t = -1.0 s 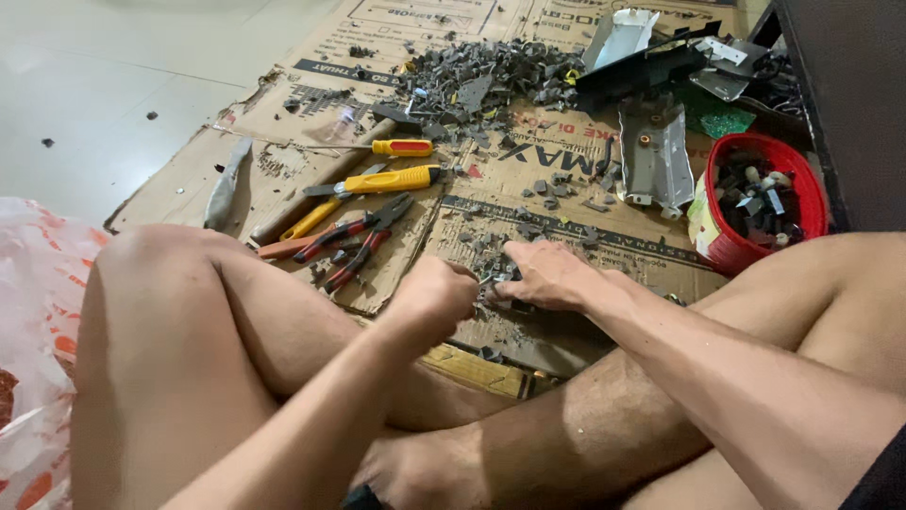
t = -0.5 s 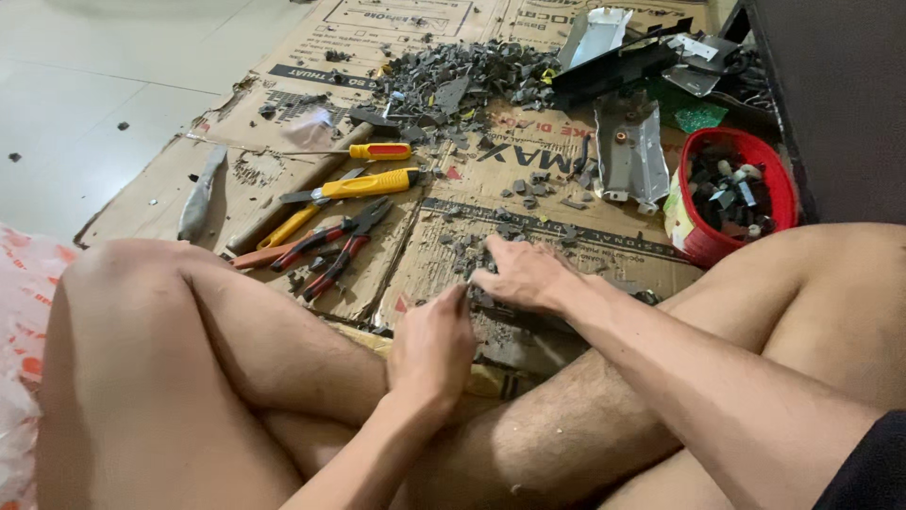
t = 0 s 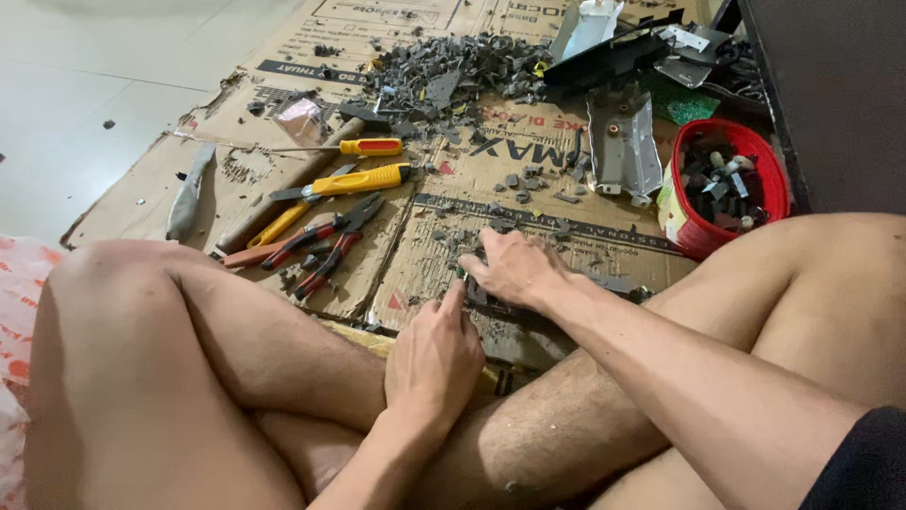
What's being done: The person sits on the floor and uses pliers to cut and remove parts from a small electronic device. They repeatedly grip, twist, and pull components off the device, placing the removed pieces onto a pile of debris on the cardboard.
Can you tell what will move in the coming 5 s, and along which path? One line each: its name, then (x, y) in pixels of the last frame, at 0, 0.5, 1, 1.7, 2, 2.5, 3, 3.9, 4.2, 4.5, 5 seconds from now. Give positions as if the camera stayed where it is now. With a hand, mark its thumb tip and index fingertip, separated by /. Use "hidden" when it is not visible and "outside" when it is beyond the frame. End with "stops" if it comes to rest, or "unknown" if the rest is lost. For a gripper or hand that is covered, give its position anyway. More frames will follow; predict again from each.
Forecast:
thin metal hand tool: (462, 278) (467, 282) (436, 269) (448, 276) (449, 276) (449, 284) (448, 274) (452, 284) (460, 295) hidden hidden
left hand: (460, 319)/(466, 293) (462, 324)/(465, 296) (428, 283)/(432, 275) (438, 296)/(443, 285) (440, 297)/(445, 286) (445, 295)/(450, 287) (443, 293)/(446, 287) (444, 304)/(452, 290) (455, 302)/(461, 301) (456, 290)/(452, 300) (467, 296)/(470, 309)
right hand: (459, 258)/(487, 259) (483, 260)/(492, 263) (458, 275)/(479, 269) (460, 279)/(480, 272) (466, 276)/(482, 273) (461, 267)/(478, 281) (469, 254)/(481, 274) (456, 295)/(485, 275) (469, 299)/(488, 270) (470, 297)/(487, 273) (485, 301)/(495, 277)

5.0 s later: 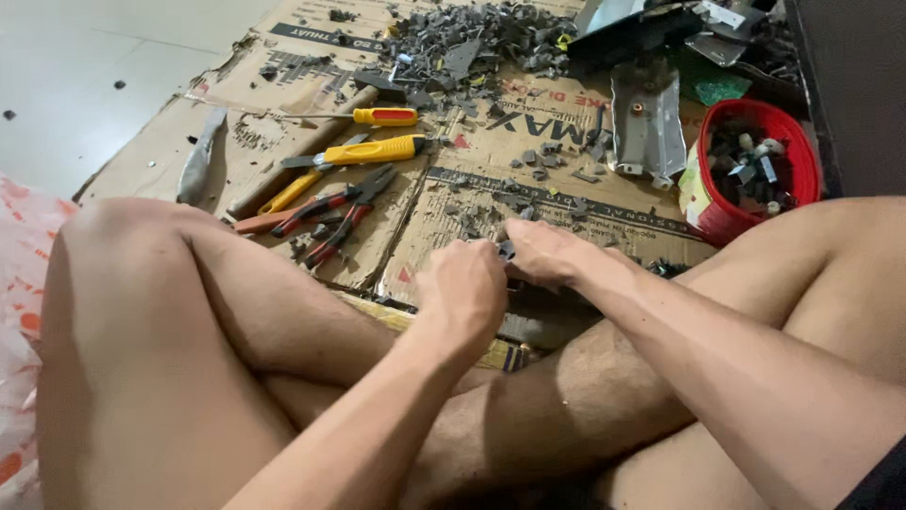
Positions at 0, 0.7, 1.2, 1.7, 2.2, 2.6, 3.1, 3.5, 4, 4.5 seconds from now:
left hand: (483, 271)/(485, 285) (468, 250)/(452, 263) (473, 294)/(470, 294) (468, 317)/(467, 277) (464, 309)/(467, 292) (462, 277)/(459, 287) (462, 253)/(460, 258) (465, 253)/(460, 260) (460, 297)/(464, 300) (487, 245)/(473, 263)
right hand: (499, 278)/(510, 256) (480, 291)/(506, 250) (461, 245)/(474, 265) (467, 242)/(477, 258) (481, 239)/(481, 254) (479, 258)/(481, 265) (483, 250)/(481, 263) (490, 249)/(483, 265) (475, 251)/(477, 262) (488, 253)/(490, 263)

